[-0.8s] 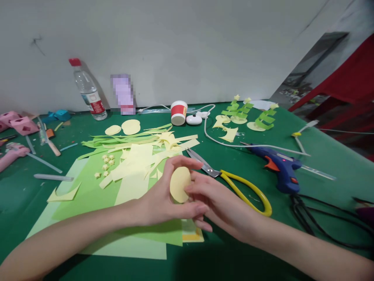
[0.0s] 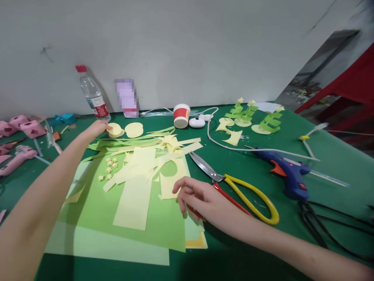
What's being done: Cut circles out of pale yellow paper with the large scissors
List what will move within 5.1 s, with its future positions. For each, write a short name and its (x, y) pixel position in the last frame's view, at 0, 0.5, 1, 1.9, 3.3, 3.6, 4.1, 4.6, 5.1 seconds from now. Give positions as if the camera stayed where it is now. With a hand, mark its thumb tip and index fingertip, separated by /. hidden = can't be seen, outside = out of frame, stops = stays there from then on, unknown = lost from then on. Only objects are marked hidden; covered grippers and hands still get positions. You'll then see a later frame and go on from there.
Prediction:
pale yellow paper circle: hidden hidden hidden (130, 140) (189, 197) (189, 189) (194, 202) stops
pale yellow paper sheet with round cutout: (173, 181) (173, 181) (173, 181) (173, 181) (178, 191) (179, 187) (195, 211) stops
right hand: (179, 196)/(175, 198) (181, 200)/(177, 208) (181, 202)/(178, 211) (191, 175)/(188, 176) (189, 185)/(182, 174) (194, 186)/(195, 183) (205, 196)/(211, 206) (201, 194)/(201, 205) (201, 193)/(201, 203)

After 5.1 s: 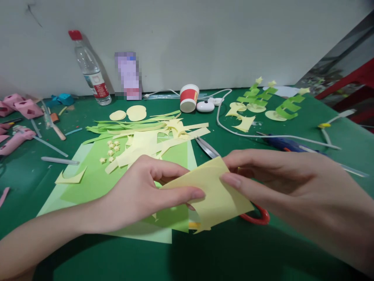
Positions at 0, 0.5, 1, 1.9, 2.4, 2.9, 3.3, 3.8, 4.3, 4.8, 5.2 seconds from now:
pale yellow paper circle: (207, 184) (206, 178) (207, 179) (200, 186) (201, 175) (199, 178) (198, 179) (198, 179) (202, 170) stops
pale yellow paper sheet with round cutout: (210, 195) (210, 186) (213, 189) (211, 188) (206, 184) (206, 184) (207, 184) (207, 183) (205, 181) stops
left hand: (207, 193)/(203, 210) (205, 187)/(203, 194) (205, 191)/(196, 204) (190, 170)/(197, 176) (198, 186)/(177, 198) (197, 190)/(165, 206) (198, 190)/(170, 209) (199, 191)/(165, 209) (189, 172)/(176, 207) (192, 174)/(180, 201) (192, 176)/(182, 203)
right hand: (216, 173)/(217, 185) (227, 172)/(215, 178) (215, 177)/(223, 188) (208, 185)/(211, 196) (214, 176)/(225, 201) (217, 177)/(233, 205) (217, 178)/(255, 212) (215, 176)/(243, 206) unknown

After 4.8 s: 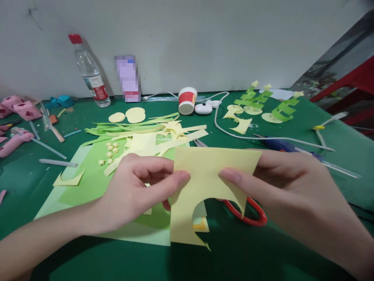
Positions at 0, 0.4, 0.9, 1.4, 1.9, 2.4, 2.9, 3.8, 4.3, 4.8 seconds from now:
pale yellow paper sheet with round cutout: (203, 181) (202, 182) (203, 181) (205, 180) (205, 182) (207, 216) (211, 219) (210, 233) (205, 201) (199, 178)
left hand: (188, 176)/(177, 202) (189, 178)/(179, 204) (188, 177)/(178, 205) (194, 194)/(197, 199) (194, 192)/(175, 214) (206, 215)/(178, 232) (208, 214)/(178, 225) (204, 230)/(173, 231) (198, 196)/(183, 214) (194, 179)/(198, 204)
right hand: (211, 179)/(217, 184) (214, 171)/(229, 194) unknown

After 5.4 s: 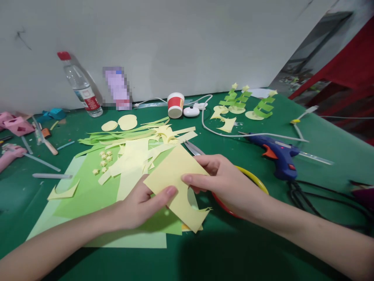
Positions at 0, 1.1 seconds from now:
pale yellow paper sheet with round cutout: (178, 183) (171, 167)
left hand: (177, 187)/(191, 197) (168, 169)/(157, 186)
right hand: (181, 185)/(184, 184) (197, 160)/(197, 158)

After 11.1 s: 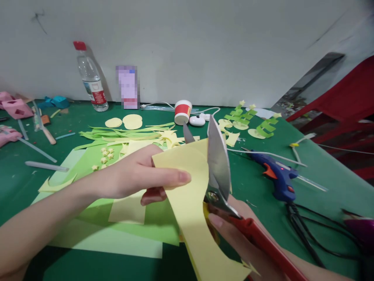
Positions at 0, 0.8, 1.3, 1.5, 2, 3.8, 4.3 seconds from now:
pale yellow paper circle: (187, 166) (185, 171) (185, 173) (184, 173) (184, 172) (130, 123) hidden
pale yellow paper sheet with round cutout: (191, 203) (181, 204) (183, 205) (183, 205) (183, 204) (126, 144) (182, 234)
large scissors with red and yellow handles: (222, 203) (218, 203) (218, 204) (218, 204) (218, 200) hidden (212, 177)
left hand: (189, 179)/(163, 196) (187, 184)/(152, 197) (187, 186)/(160, 206) (188, 188)/(159, 206) (189, 186)/(158, 203) (134, 130)/(111, 145) (188, 232)/(156, 216)

